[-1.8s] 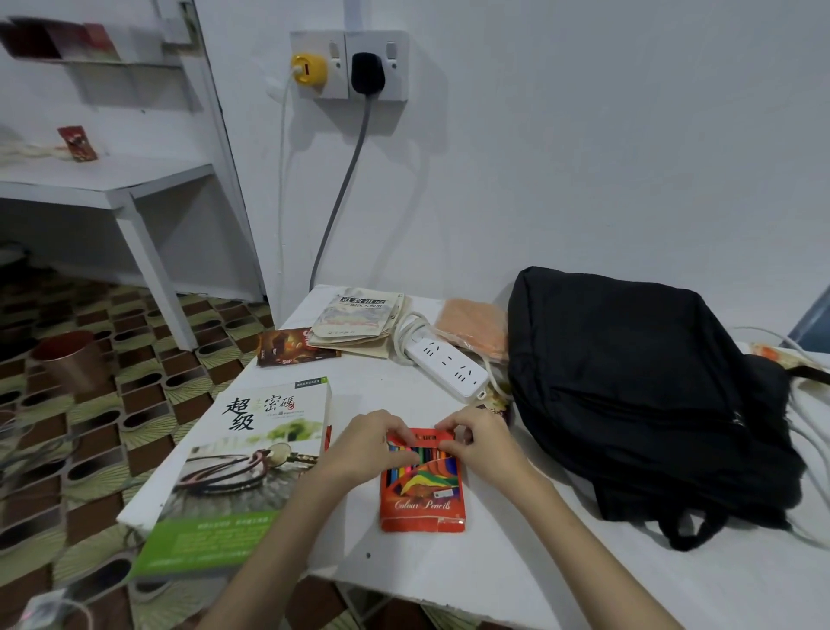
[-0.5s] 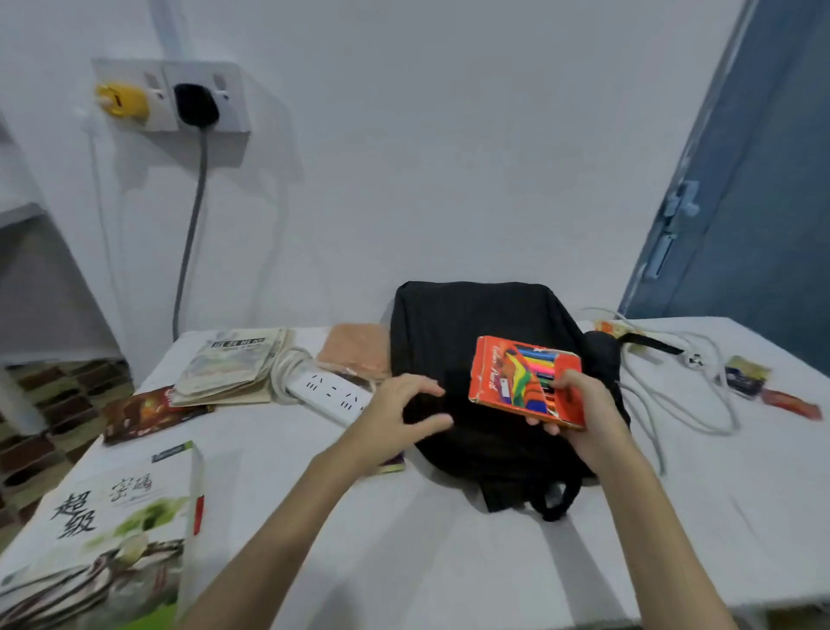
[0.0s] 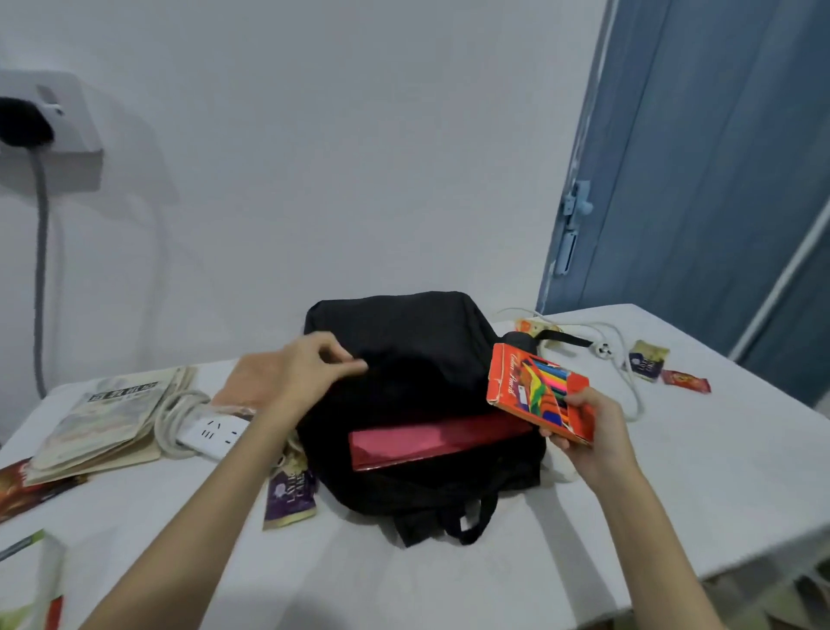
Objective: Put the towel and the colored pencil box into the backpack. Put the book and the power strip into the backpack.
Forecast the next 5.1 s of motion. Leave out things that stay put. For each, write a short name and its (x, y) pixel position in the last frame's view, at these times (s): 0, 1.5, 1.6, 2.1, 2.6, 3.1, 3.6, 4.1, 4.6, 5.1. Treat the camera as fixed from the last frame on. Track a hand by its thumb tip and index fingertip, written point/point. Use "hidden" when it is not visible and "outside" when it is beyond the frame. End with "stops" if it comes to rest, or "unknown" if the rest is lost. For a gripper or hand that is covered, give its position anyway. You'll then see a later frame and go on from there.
red colored pencil box: (541, 394) (381, 349) stops
green and white book: (23, 587) (23, 587) (23, 587) (23, 587) outside outside (333, 445) (582, 379) (613, 365) (571, 371)
black backpack: (415, 403) (438, 391) (434, 395) (421, 395) (413, 397) (413, 397) (413, 397) (413, 397) (422, 407) (426, 413)
left hand: (367, 365)/(350, 365) (363, 308)/(356, 295) (368, 334)/(338, 297) (323, 441)/(330, 443) outside outside (389, 357)/(391, 346) (443, 498)/(451, 458) (390, 336)/(385, 339) (397, 315)/(378, 302)
right hand: (561, 400)/(544, 386) (385, 376)/(384, 375) (420, 383)/(411, 381) (414, 386)/(428, 386) outside/(72, 616) (120, 495)/(112, 548) (389, 446)/(387, 403) (620, 398)/(626, 369) (647, 396)/(652, 387) (616, 381)/(604, 382)

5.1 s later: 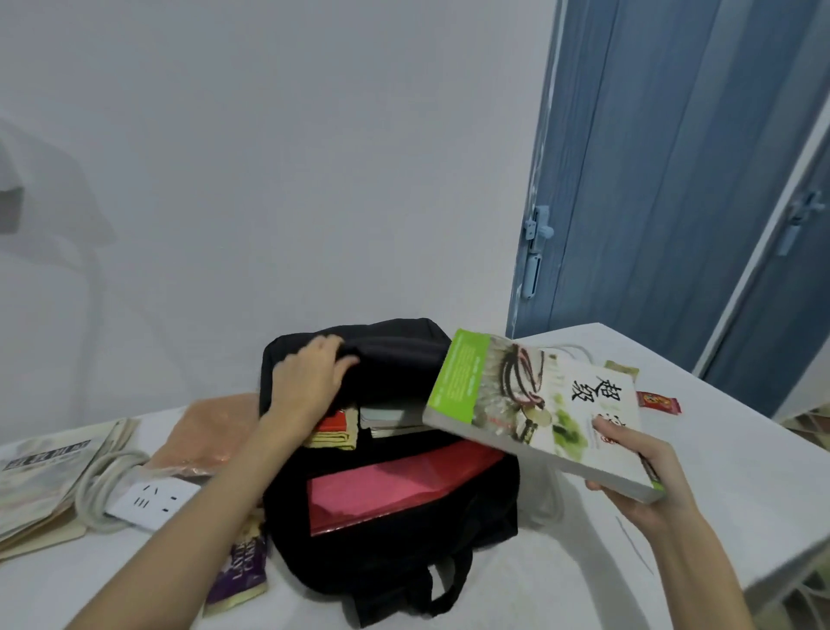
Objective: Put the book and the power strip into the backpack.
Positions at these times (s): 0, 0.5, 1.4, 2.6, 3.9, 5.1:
green and white book: (538, 409) (462, 389) hidden hidden hidden hidden
white power strip with cord: (150, 501) (150, 501) (150, 501) (163, 526) (24, 519) outside
black backpack: (392, 457) (411, 424) (406, 436) (397, 437) stops
left hand: (356, 354)/(336, 340) (372, 308)/(361, 295) (368, 424)/(327, 375) (151, 561)/(160, 484) (51, 574)/(46, 494) (295, 561)/(327, 595)
right hand: (585, 418)/(573, 419) (454, 394)/(480, 383) (508, 369)/(486, 397) (456, 482)/(501, 494) (281, 595)/(333, 457) outside

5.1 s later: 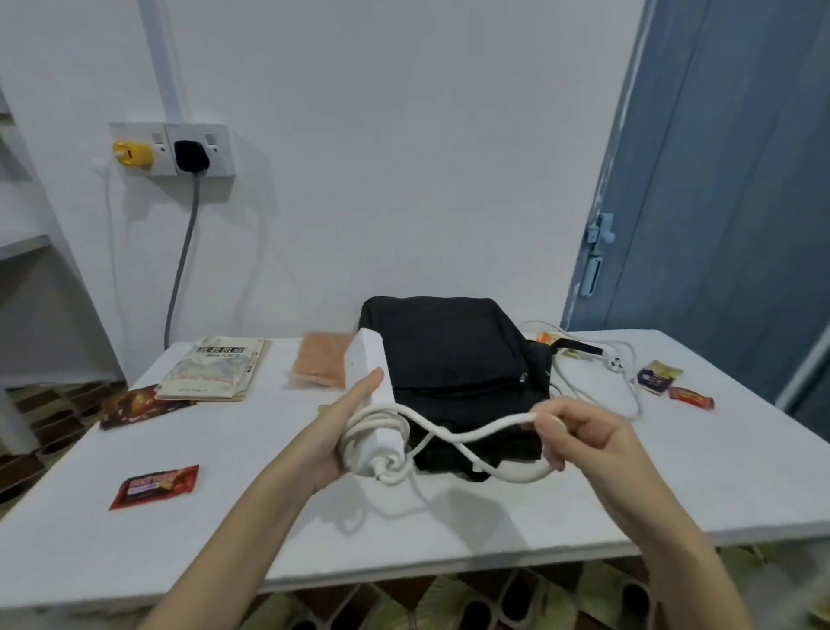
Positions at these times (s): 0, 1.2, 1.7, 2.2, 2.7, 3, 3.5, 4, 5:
white power strip with cord: (371, 405) (429, 420) (452, 470) (505, 454) (504, 494) (472, 506) (424, 484) (375, 506) (384, 483)
left hand: (389, 374)/(399, 411) (438, 391)/(446, 395) (498, 476)/(416, 383) (527, 474)/(475, 366) (489, 433)/(436, 370) (456, 451)/(441, 416) (394, 426)/(388, 420) (376, 408)/(414, 440) (396, 470)/(354, 426)
right hand: (532, 414)/(521, 432) outside/(520, 576) (496, 482)/(481, 461) (573, 392)/(576, 379) (507, 421)/(520, 379) (475, 443)/(484, 412) (471, 422)/(442, 409) (445, 410)/(452, 446) (417, 467)/(404, 474)

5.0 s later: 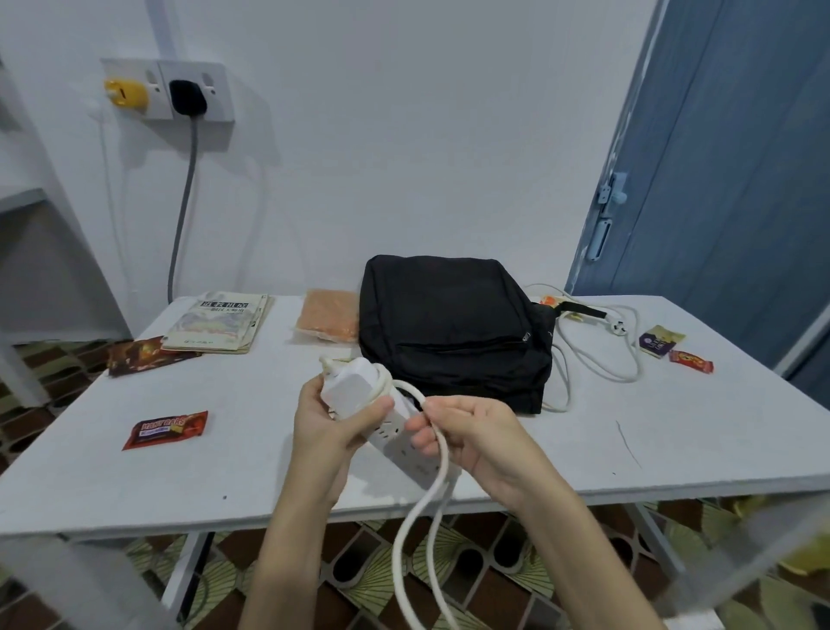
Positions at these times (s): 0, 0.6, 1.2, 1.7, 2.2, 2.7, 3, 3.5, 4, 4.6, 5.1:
white power strip with cord: (389, 422) (419, 391) (425, 396) (409, 409) (390, 393) (338, 395) (318, 395) (349, 387) (432, 495) (363, 411) (317, 397)
left hand: (401, 413)/(359, 372) (367, 374)/(387, 370) (352, 391)/(395, 422) (384, 388)/(424, 397) (356, 378)/(416, 384) (322, 403)/(362, 398) (293, 381)/(349, 389) (301, 371)/(389, 403) (436, 457)/(437, 500) (326, 391)/(376, 416) (287, 386)/(346, 403)
right hand: (422, 409)/(408, 416) (419, 409)/(404, 422) (431, 390)/(438, 409) (405, 411)/(409, 402) (402, 415)/(417, 421) (422, 476)/(445, 485) (474, 438)/(475, 448) (502, 408)/(506, 425) (407, 412)/(423, 413) (396, 400)/(404, 422) (394, 450)/(433, 457)

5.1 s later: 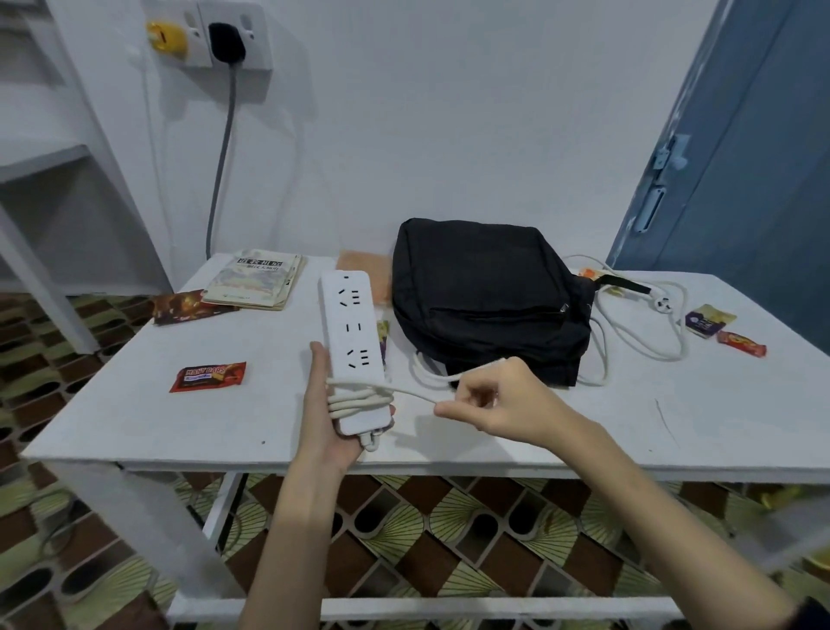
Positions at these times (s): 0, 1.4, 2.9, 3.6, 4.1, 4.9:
white power strip with cord: (355, 352) (428, 363) (413, 312) (364, 297) (424, 295) (417, 338)
left hand: (326, 339)/(382, 360) (433, 336)/(419, 345) (398, 305)/(436, 329) (343, 284)/(383, 311) (409, 301)/(443, 332) (381, 314)/(414, 353)
right hand: (431, 408)/(469, 418) (441, 318)/(453, 334) (408, 384)/(427, 342) (462, 351)/(459, 365) (515, 365)/(525, 397) (473, 347)/(471, 358)

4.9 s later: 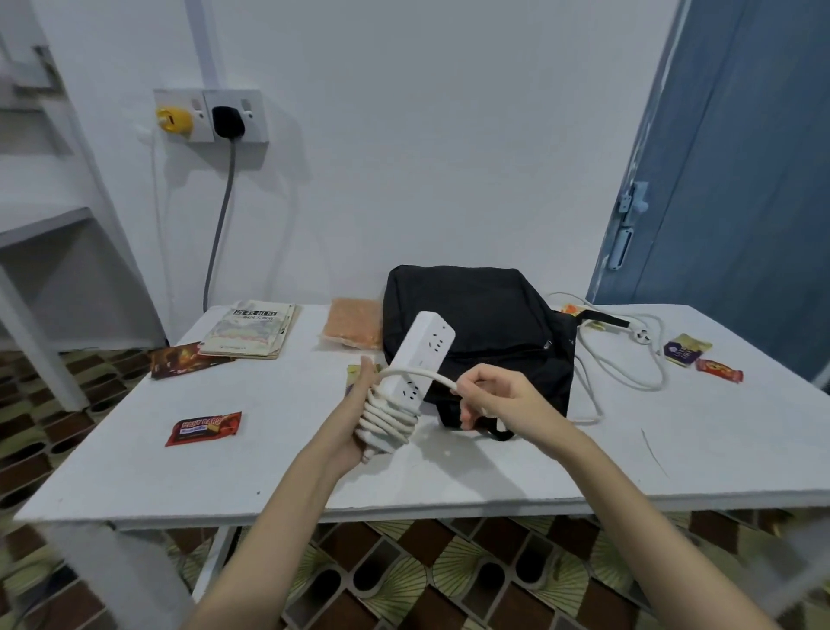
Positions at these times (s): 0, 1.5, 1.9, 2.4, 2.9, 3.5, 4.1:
white power strip with cord: (406, 381) (412, 377) (462, 443) (459, 399) (463, 374) (475, 371) (544, 422)
left hand: (371, 359)/(405, 394) (393, 380)/(433, 396) (446, 425)/(475, 442) (447, 393)/(454, 396) (443, 380)/(465, 368) (458, 368)/(488, 382) (542, 408)/(532, 430)
right hand: (458, 387)/(457, 398) (501, 396)/(519, 416) (493, 385)/(503, 410) (482, 378)/(480, 373) (526, 388)/(528, 402) (551, 379)/(601, 402) (576, 425)/(588, 418)

